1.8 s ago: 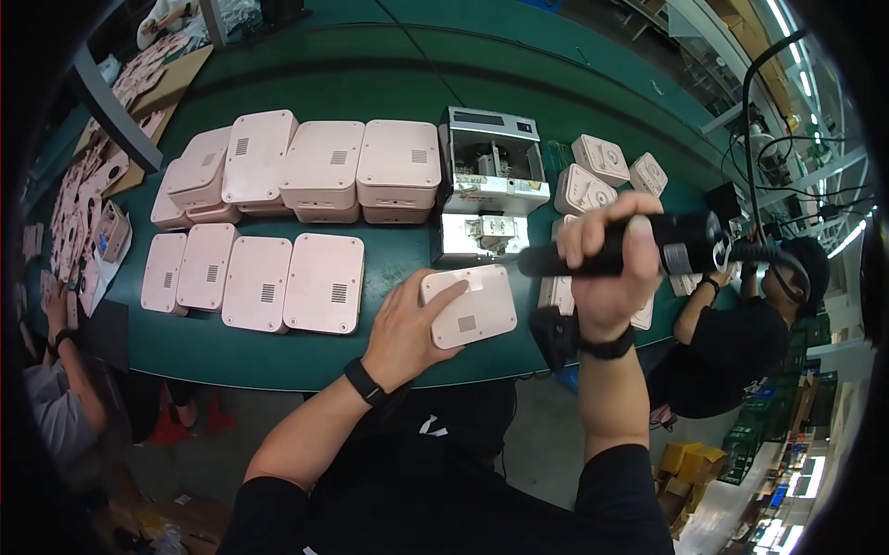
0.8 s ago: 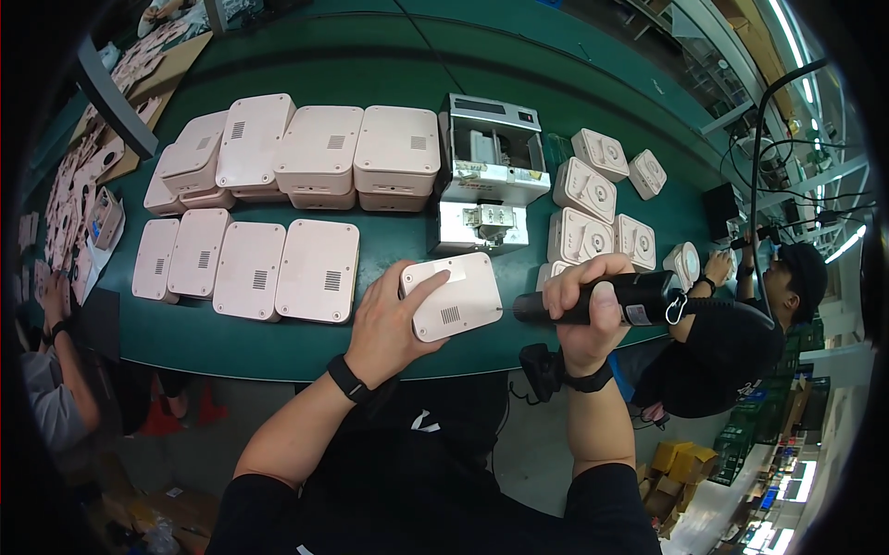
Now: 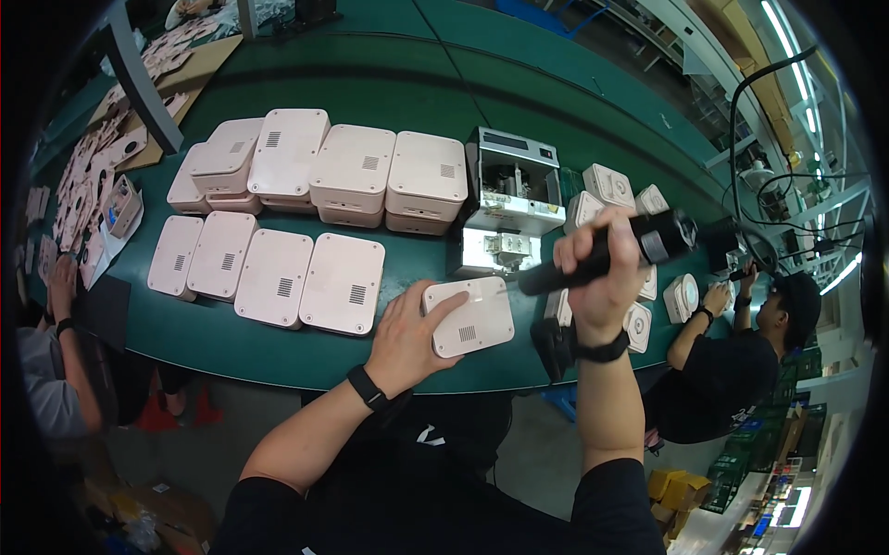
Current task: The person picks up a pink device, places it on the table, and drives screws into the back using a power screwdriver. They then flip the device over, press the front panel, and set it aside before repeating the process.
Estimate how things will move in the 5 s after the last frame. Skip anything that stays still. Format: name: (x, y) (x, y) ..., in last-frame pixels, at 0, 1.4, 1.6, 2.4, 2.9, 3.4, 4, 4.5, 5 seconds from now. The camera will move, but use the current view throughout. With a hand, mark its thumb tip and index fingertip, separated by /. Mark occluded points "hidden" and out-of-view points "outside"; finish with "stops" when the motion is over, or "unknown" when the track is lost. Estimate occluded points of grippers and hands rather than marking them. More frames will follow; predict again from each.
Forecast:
black power screwdriver: (614, 253) (546, 368) (548, 368) (546, 378) (525, 376) (508, 363) (686, 403) (649, 400) (589, 353)
pink square device: (468, 316) (481, 313) (481, 314) (480, 314) (480, 315) (460, 294) (450, 327) (459, 307) (477, 328)
right hand: (624, 222)/(605, 215) (535, 384)/(529, 335) (541, 385)/(532, 337) (538, 407)/(532, 348) (490, 404)/(500, 349) (444, 375)/(468, 340) (735, 420)/(697, 380) (661, 390)/(637, 376) (574, 352)/(588, 343)

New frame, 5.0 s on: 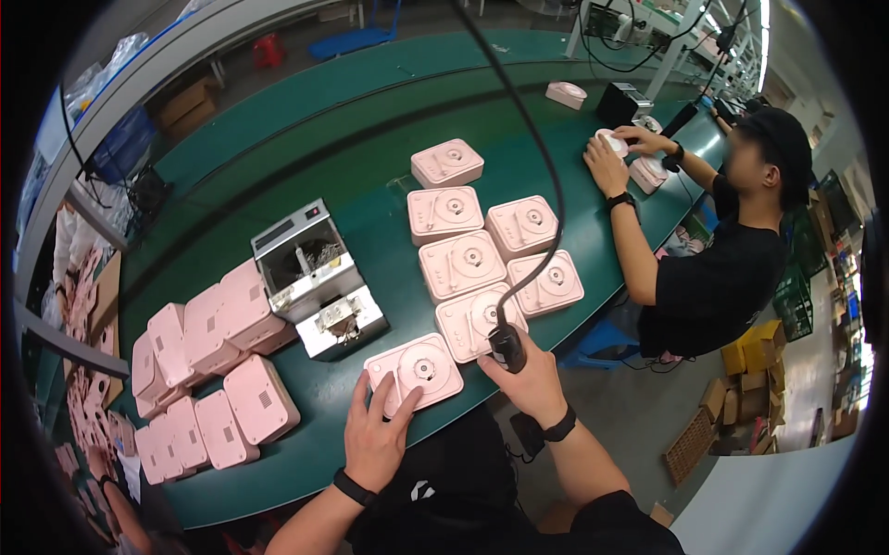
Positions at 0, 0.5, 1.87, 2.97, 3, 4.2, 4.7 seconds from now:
black power screwdriver: (507, 347) (557, 302) (600, 374) (561, 388) (560, 391) (556, 427) (558, 406)
pink square device: (414, 375) (417, 365) (458, 269) (467, 242) (467, 242) (578, 265) (568, 270)
pink square device: (475, 322) (475, 322) (475, 322) (550, 261) (552, 254) (550, 221) (550, 221)
left hand: (409, 422)/(415, 390) (473, 385)/(480, 338) (494, 293)/(490, 227) (558, 295)/(572, 262) (558, 286)/(571, 253) (582, 301)/(590, 263) (422, 413)/(398, 376)
right hand: (485, 358)/(502, 336) (538, 316)/(570, 282) (570, 381)/(593, 348) (533, 399)/(554, 371) (532, 401)/(554, 373) (529, 436)/(551, 408) (533, 404)/(543, 388)

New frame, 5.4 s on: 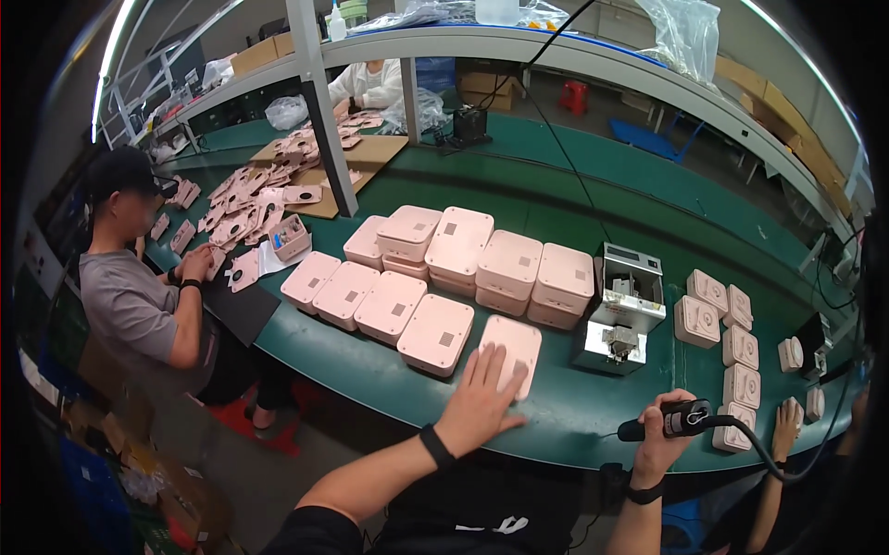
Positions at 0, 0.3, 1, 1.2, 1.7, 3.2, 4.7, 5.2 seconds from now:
black power screwdriver: (667, 420) (680, 401) (694, 299) (693, 316) (686, 327) (670, 308) (689, 297) (677, 313)
pink square device: (506, 357) (543, 401) (578, 393) (577, 392) (577, 393) (577, 393) (598, 400) (598, 401)
left hand: (525, 419)/(524, 366) (528, 452)/(549, 412) (544, 422)/(573, 371) (540, 418)/(573, 371) (540, 419)/(574, 372) (541, 421)/(575, 372) (563, 429)/(600, 381) (567, 431)/(602, 383)
right hand: (651, 406)/(670, 396) (664, 387)/(677, 379) (685, 276)/(684, 280) (684, 291)/(683, 297) (674, 309)/(673, 312) (660, 286)/(658, 288) (680, 272)/(680, 272) (662, 295)/(656, 296)

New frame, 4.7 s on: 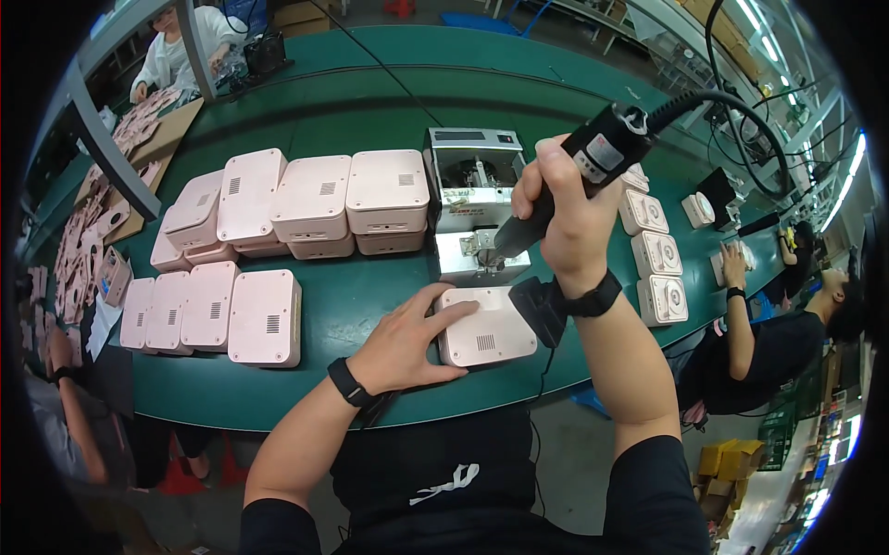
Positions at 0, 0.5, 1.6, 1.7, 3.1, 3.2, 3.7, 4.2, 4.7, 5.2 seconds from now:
black power screwdriver: (572, 180) (561, 212) (527, 238) (526, 233) (511, 251) (515, 239) (603, 186) (620, 215) (618, 222) (648, 297)
left hand: (459, 375)/(478, 307) (464, 375)/(483, 309) (466, 371)/(491, 309) (466, 371)/(490, 309) (475, 374)/(497, 311) (475, 372)/(496, 312) (468, 378)/(486, 313) (464, 375)/(479, 312) stops
right hand: (549, 148)/(548, 148) (528, 190)/(518, 192) (505, 228)/(496, 213) (504, 224)/(496, 210) (550, 211)/(514, 209) (565, 192)/(525, 196) (613, 139)/(584, 144) (598, 173)/(585, 182) (591, 179)/(579, 191) (651, 273)/(631, 266)

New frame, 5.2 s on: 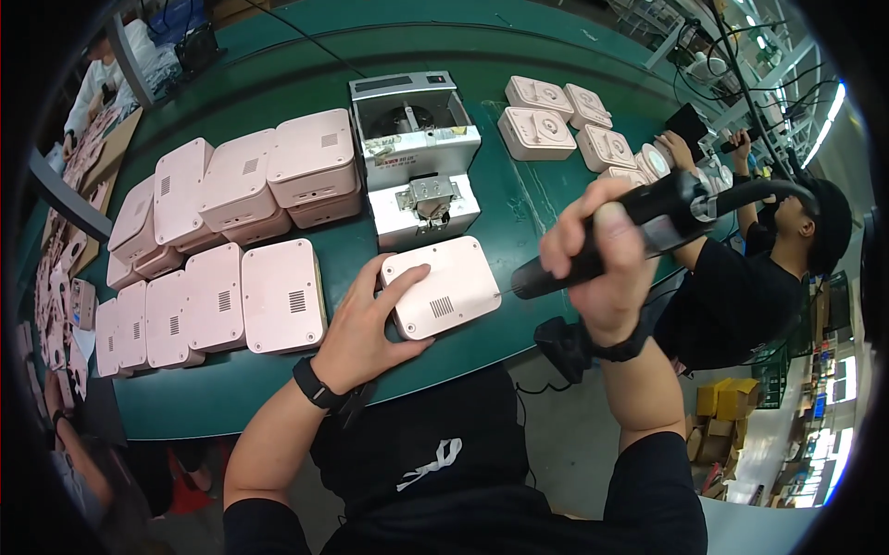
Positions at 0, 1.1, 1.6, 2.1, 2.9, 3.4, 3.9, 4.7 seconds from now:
black power screwdriver: (618, 233) (530, 127) (582, 255) (557, 272) (538, 239) (459, 310) (449, 332) (604, 393)
pink square device: (440, 287) (430, 285) (429, 283) (431, 284) (430, 283) (430, 284) (431, 285) (492, 295)
left hand: (422, 341)/(426, 269) (426, 335)/(425, 263) (430, 340)/(428, 264) (429, 337)/(430, 267) (435, 335)/(431, 262) (435, 335)/(432, 267) (436, 337)/(434, 266) (473, 344)/(460, 273)
right hand: (618, 203)/(593, 197) (520, 73)/(487, 97) (605, 232)/(554, 221) (567, 270)/(535, 241) (605, 175)/(533, 178) (459, 337)/(461, 265) (432, 373)/(458, 285) (578, 421)/(592, 367)

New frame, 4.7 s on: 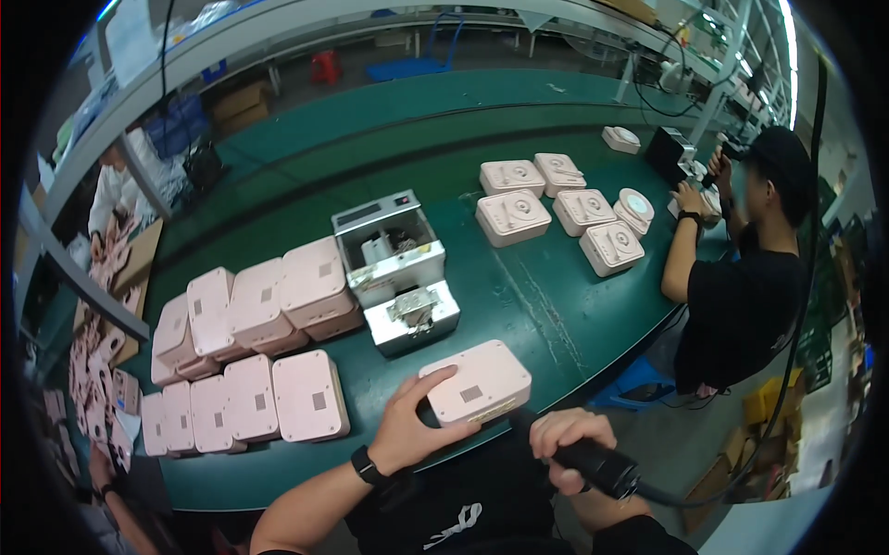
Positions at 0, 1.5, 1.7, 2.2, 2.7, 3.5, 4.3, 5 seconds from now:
black power screwdriver: (581, 452) (587, 371) (520, 262) (471, 256) (500, 291) (453, 253) (435, 289) (395, 312)
pink square device: (475, 383) (539, 250) (539, 250) (539, 250) (539, 250) hidden hidden hidden
pink square device: (310, 395) (435, 392) (427, 392) (419, 388) stops
left hand: (471, 423)/(453, 365) (417, 436)/(424, 380) (411, 437)/(408, 377) (409, 435)/(403, 374) unknown
right hand: (557, 479)/(567, 432) (593, 360)/(585, 337) (519, 225)/(502, 225) (456, 220)/(449, 229) (484, 270)/(480, 268) (434, 216)/(428, 221) (418, 263)/(416, 269) (389, 278)/(382, 276)

